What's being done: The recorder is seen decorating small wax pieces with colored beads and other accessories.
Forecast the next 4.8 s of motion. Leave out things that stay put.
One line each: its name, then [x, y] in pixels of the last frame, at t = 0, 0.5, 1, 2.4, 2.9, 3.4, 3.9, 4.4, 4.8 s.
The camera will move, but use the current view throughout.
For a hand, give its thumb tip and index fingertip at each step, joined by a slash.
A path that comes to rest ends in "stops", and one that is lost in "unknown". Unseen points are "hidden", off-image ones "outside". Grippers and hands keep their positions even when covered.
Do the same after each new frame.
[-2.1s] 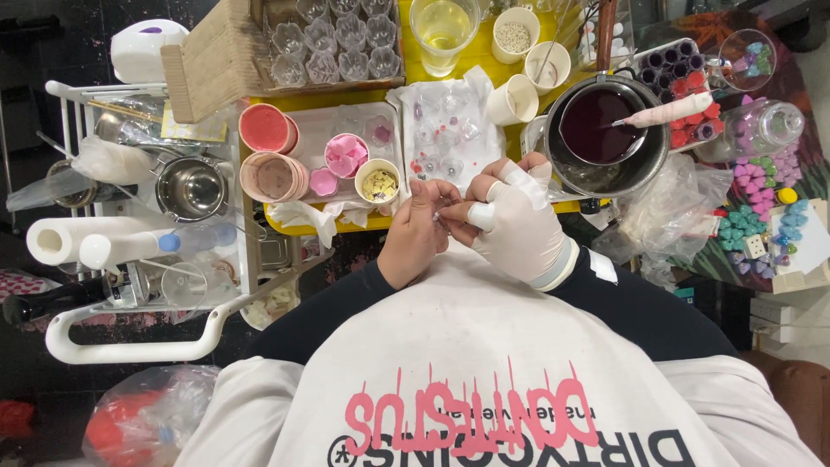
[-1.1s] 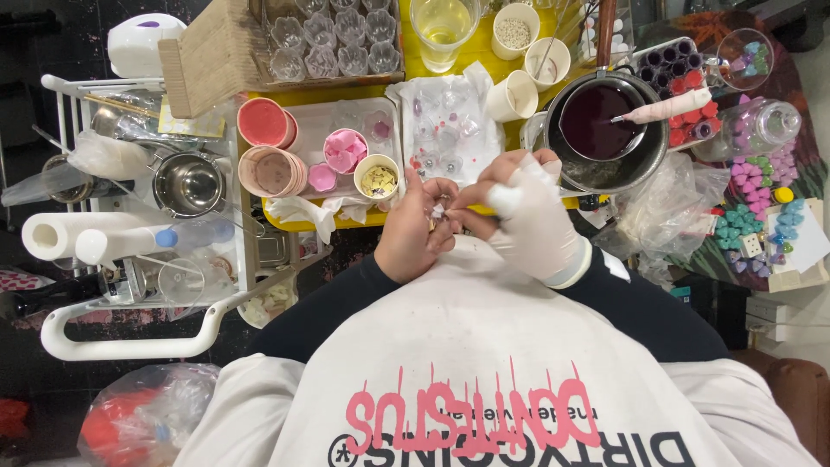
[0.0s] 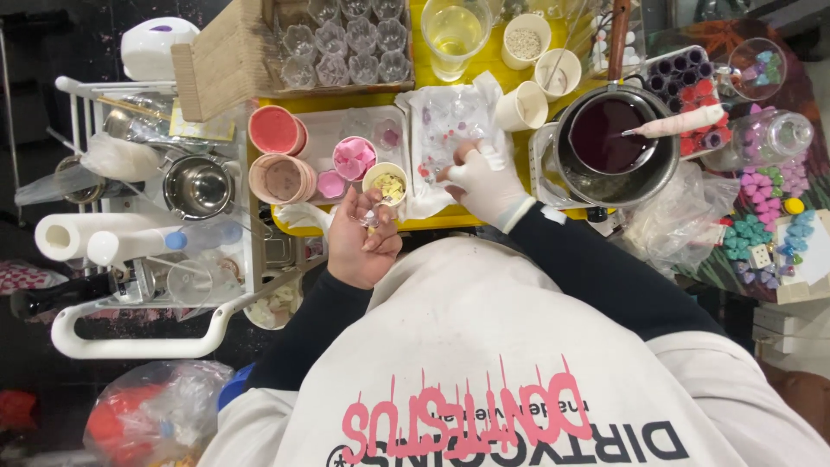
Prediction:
small clear flower-shaped piece: [368, 218] [363, 231] [395, 232] [429, 228] [435, 229] [436, 229] [432, 226] [434, 221] [435, 220]
left hand: [353, 186]/[373, 197] [349, 202]/[370, 214] [394, 203]/[430, 193] [425, 184]/[473, 197] [414, 174]/[474, 210] [416, 178]/[478, 199] [414, 174]/[472, 198] [409, 171]/[461, 208] [406, 170]/[458, 205]
right hand: [452, 190]/[444, 179] [438, 180]/[444, 174] [444, 180]/[451, 167] [479, 209]/[483, 201] [476, 214]/[483, 208] [489, 203]/[490, 198] [484, 204]/[492, 200] [455, 229]/[450, 217] [452, 228]/[449, 218]

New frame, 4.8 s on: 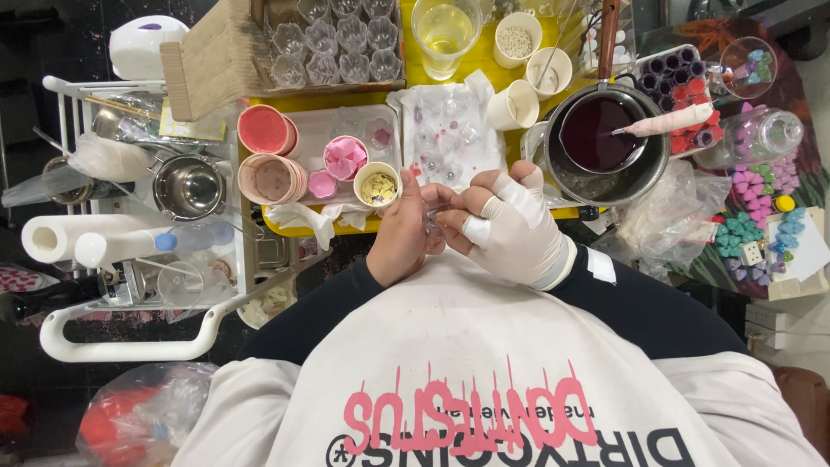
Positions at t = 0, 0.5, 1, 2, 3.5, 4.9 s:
small clear flower-shaped piece: [432, 221] [432, 222] [432, 221] [432, 220] [430, 237] hidden
left hand: [403, 171]/[456, 206] [403, 172]/[455, 208] [403, 170]/[457, 207] [404, 171]/[460, 208] [407, 167]/[476, 217] [342, 182]/[415, 194]
right hand: [449, 229]/[446, 218] [449, 229]/[444, 218] [448, 227]/[444, 214] [443, 229]/[447, 223] [449, 255]/[425, 224] [492, 161]/[481, 142]

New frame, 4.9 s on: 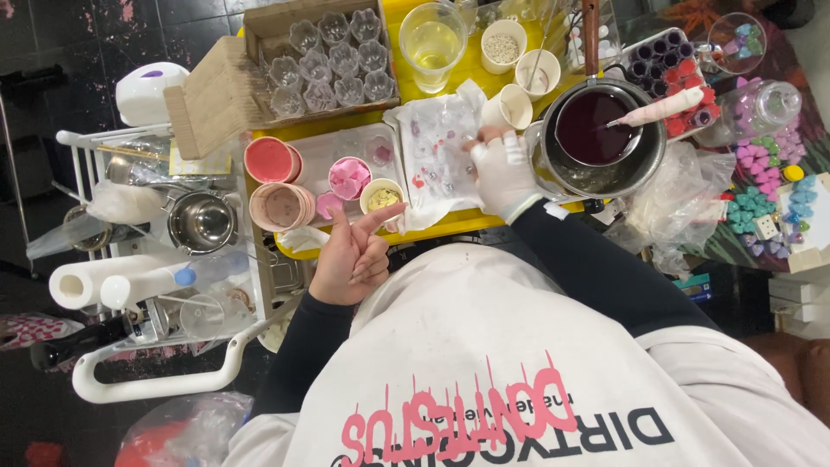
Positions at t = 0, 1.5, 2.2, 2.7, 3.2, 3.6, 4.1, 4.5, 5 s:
small clear flower-shaped piece: hidden hidden [328, 252] [382, 250] [409, 243] [418, 241] [416, 240] stops
left hand: [331, 203]/[403, 208] [300, 232]/[323, 265] [321, 235]/[337, 251] [387, 214]/[394, 223] [419, 213]/[423, 222] [421, 209]/[428, 219] [417, 205]/[431, 216] [418, 207]/[432, 215] [411, 209]/[419, 218]
right hand: [478, 168]/[466, 150] [385, 206]/[378, 193] [382, 206]/[380, 197] [410, 207]/[410, 203] [433, 230]/[434, 221] [436, 222]/[439, 215] [442, 225]/[432, 204] [430, 210]/[434, 201] [439, 223]/[432, 216]

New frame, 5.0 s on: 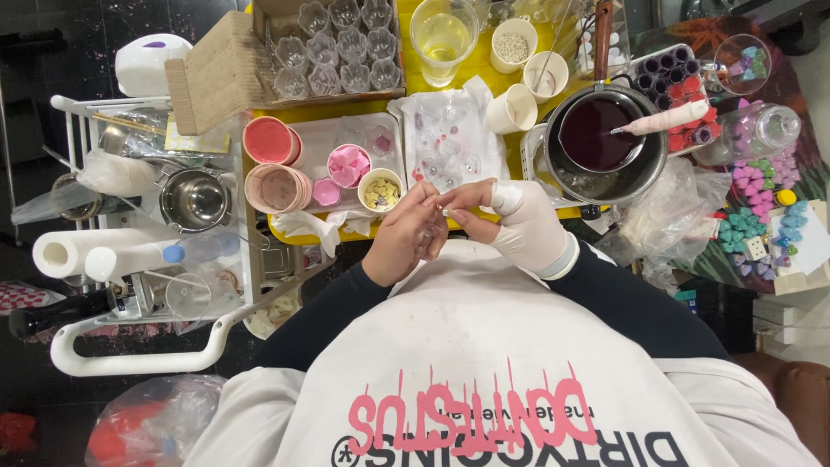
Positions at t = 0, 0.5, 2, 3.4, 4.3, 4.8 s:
small yellow adhesive tab: [441, 208] [455, 188] hidden hidden hidden hidden
left hand: [428, 200]/[436, 210] [419, 180]/[446, 205] [441, 177]/[459, 212] [434, 174]/[472, 201] [438, 177]/[471, 199] [440, 179]/[465, 202]
right hand: [459, 217]/[452, 209] [482, 197]/[477, 195] [458, 233]/[450, 217] [462, 221]/[461, 206] [454, 228]/[448, 216] [466, 224]/[457, 212]

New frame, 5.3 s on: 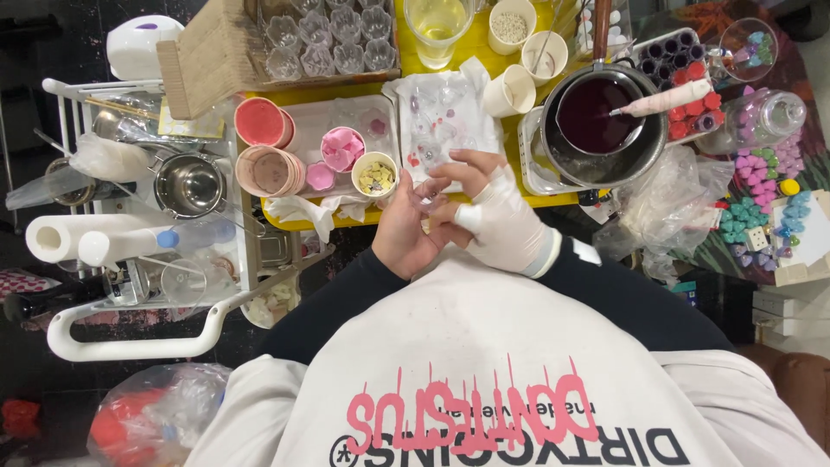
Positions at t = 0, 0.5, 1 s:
small clear flower-shaped piece: [427, 208] [381, 211] [372, 222]
left hand: [403, 172]/[450, 183] [364, 179]/[393, 194] [359, 179]/[384, 213]
right hand: [444, 231]/[440, 219] [457, 182]/[459, 176] [452, 186]/[458, 182]

